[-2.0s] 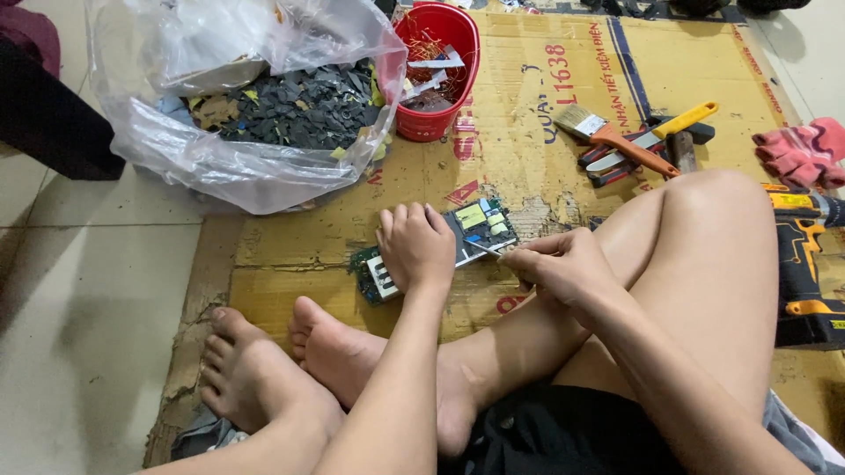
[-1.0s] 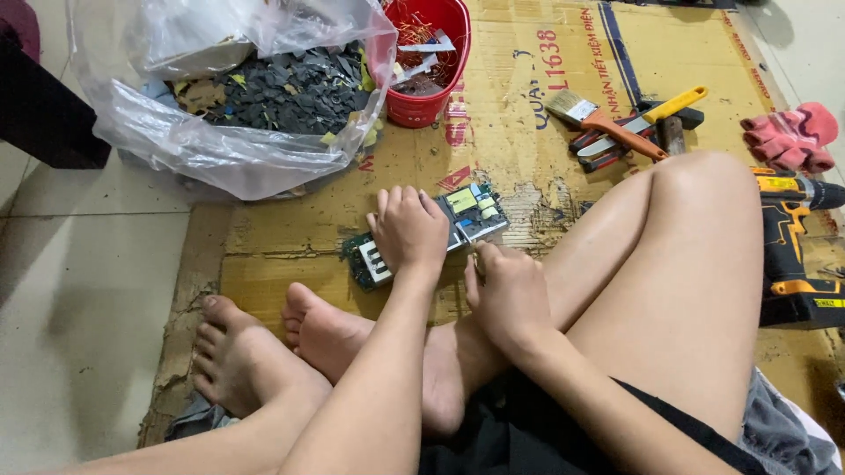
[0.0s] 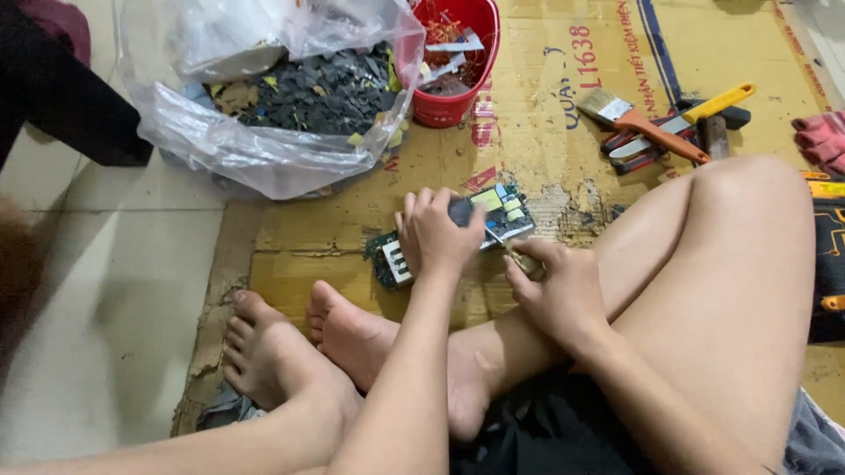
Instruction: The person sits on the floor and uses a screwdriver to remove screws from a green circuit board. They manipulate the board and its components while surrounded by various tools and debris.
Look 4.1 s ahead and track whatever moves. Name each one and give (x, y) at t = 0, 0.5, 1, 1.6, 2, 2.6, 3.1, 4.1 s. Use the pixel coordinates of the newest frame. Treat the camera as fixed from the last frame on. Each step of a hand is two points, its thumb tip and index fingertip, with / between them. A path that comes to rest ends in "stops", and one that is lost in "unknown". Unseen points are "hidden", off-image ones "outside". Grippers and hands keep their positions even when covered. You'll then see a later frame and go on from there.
screwdriver with yellowish handle: (515, 256) (528, 247) (529, 244) (514, 238) (491, 254) (487, 238) (483, 232) (542, 203)
dark grey rubbery fragment: (461, 211) (465, 217) (464, 214) (460, 214) (460, 212) (457, 208) (459, 208) (514, 182)
left hand: (483, 210)/(460, 203) (478, 242)/(465, 202) (468, 242)/(463, 200) (462, 240)/(464, 202) (467, 236)/(461, 201) (474, 224)/(449, 191) (454, 216)/(452, 190) (513, 168)/(508, 174)
right hand: (506, 265)/(510, 249) (531, 259)/(524, 241) (537, 257)/(534, 242) (512, 244)/(510, 236) (483, 261)/(492, 251) (474, 240)/(471, 195) (484, 235)/(474, 206) (541, 181)/(521, 166)

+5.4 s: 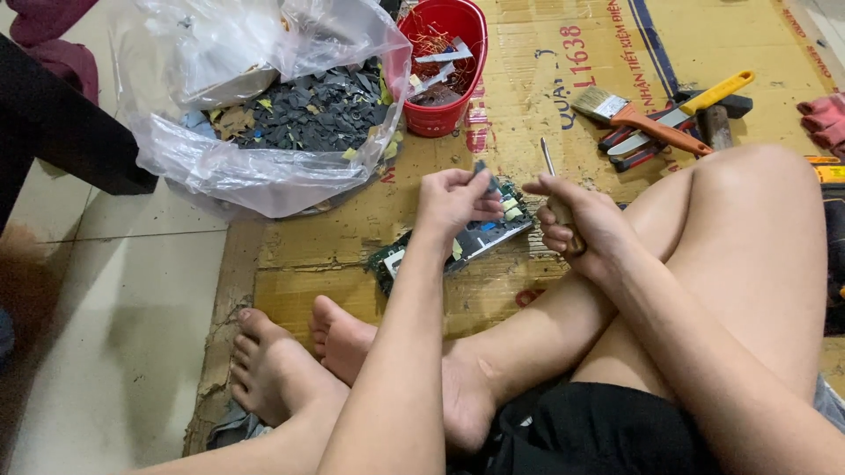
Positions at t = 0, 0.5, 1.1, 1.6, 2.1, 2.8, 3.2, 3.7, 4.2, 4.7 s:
screwdriver with yellowish handle: (557, 201) (543, 218) (534, 227) (537, 211) (548, 202) (558, 203) (557, 204) (555, 201) stops
dark grey rubbery fragment: (483, 175) (522, 214) (512, 217) (517, 214) (522, 211) (527, 204) (517, 206) (516, 206) (523, 212) (454, 136)
left hand: (485, 170)/(482, 181) (523, 190)/(521, 202) (521, 246)/(521, 212) (531, 237)/(525, 230) (541, 220)/(532, 227) (550, 216)/(549, 195) (543, 223)/(543, 191) (536, 222)/(539, 192) (513, 204)/(516, 197) (437, 130)/(441, 137)
right hand: (545, 174)/(530, 186) (525, 190)/(527, 221) (514, 223)/(523, 240) (520, 212)/(526, 226) (522, 192)/(532, 208) (531, 184)/(531, 199) (525, 204)/(524, 198) (522, 202)/(533, 205) (530, 192)/(539, 209) (529, 200)/(535, 209)

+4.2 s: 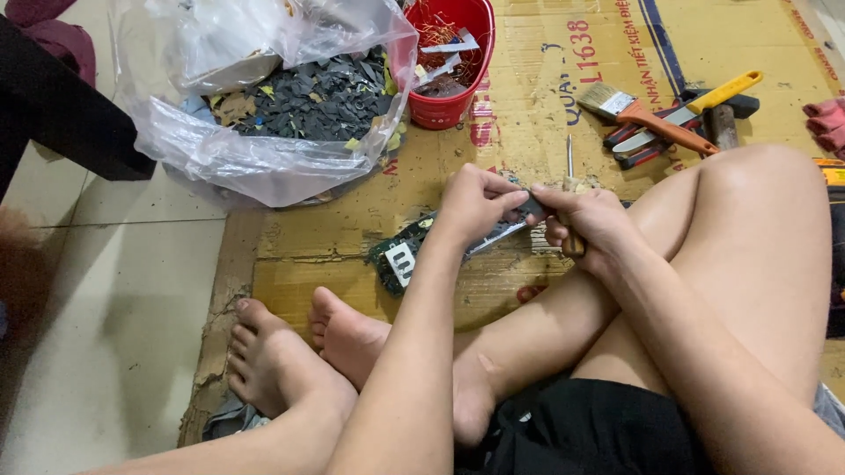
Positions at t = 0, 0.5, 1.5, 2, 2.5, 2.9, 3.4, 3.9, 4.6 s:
dark grey rubbery fragment: (529, 206) (462, 127) hidden hidden hidden hidden hidden hidden hidden
left hand: (519, 198)/(522, 191) (446, 120)/(449, 127) (362, 119)/(377, 124) (357, 121)/(377, 119) (406, 123)/(397, 121) (496, 202)/(469, 191) (497, 210)/(481, 193) (472, 198)/(481, 193) (472, 205)/(461, 203)
right hand: (537, 186)/(545, 203) (536, 193)/(542, 203) (540, 198)/(544, 211) (545, 197)/(547, 213) (545, 203)/(549, 213) stops

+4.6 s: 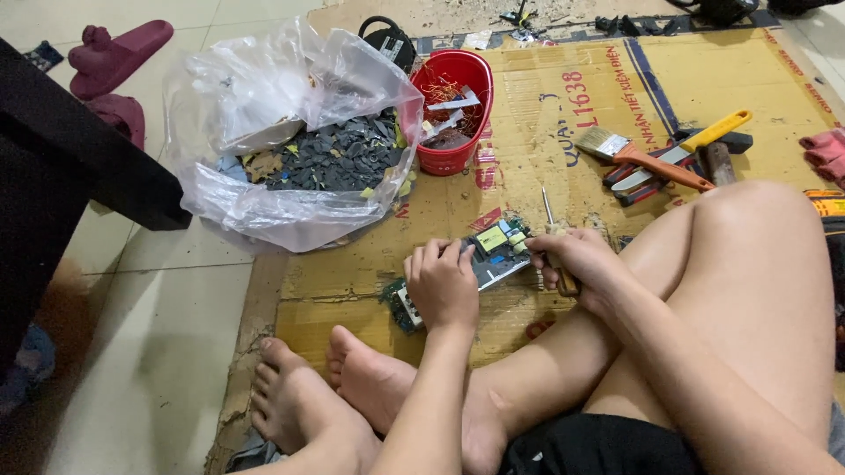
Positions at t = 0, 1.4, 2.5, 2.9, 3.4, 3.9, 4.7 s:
screwdriver with yellowish handle: (554, 234) (548, 236) (551, 238) (554, 238) (550, 240) (553, 242) (536, 272)
green circuit board: (462, 269) (460, 272) (471, 270) (479, 273) (477, 278) (477, 278) (484, 268)
left hand: (470, 246)/(461, 244) (470, 241)/(471, 227) (490, 296)/(463, 261) (490, 243)/(483, 228) (468, 246)/(457, 249) (421, 219)/(438, 269) (504, 294)/(457, 256)
right hand: (534, 245)/(539, 252) (530, 245)/(533, 246) (531, 243)/(534, 245) (531, 241)/(534, 243) (528, 245)/(531, 247) (534, 234)/(544, 243) (533, 291)/(540, 269)

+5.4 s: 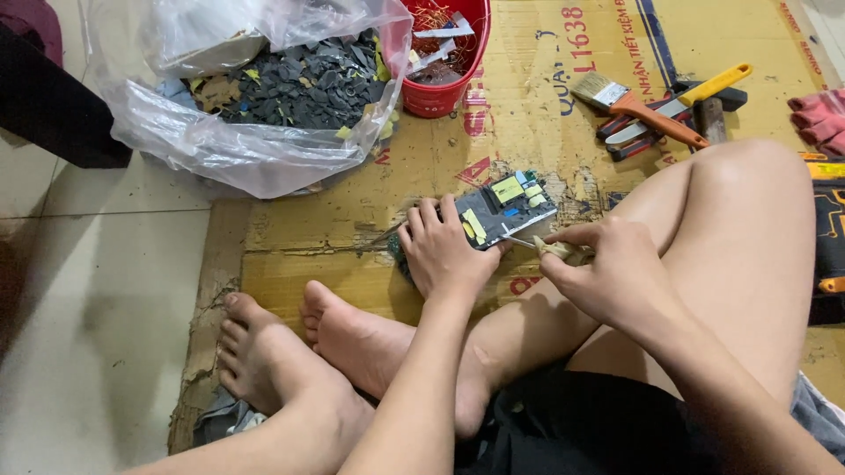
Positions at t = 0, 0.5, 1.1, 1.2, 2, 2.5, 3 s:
screwdriver with yellowish handle: (547, 248) (546, 252) (545, 254) (545, 256) (526, 271) (531, 270) (536, 275)
left hand: (500, 247)/(452, 204) (497, 247)/(452, 205) (497, 245)/(456, 206) (496, 245)/(457, 205) (491, 239)/(454, 204) (497, 236)/(451, 199) (514, 220)/(489, 180)
right hand: (554, 259)/(547, 243) (543, 264)/(539, 248) (539, 266)/(535, 250) (538, 265)/(534, 250) (518, 287)/(522, 261) (524, 276)/(533, 264) (529, 282)/(536, 262)

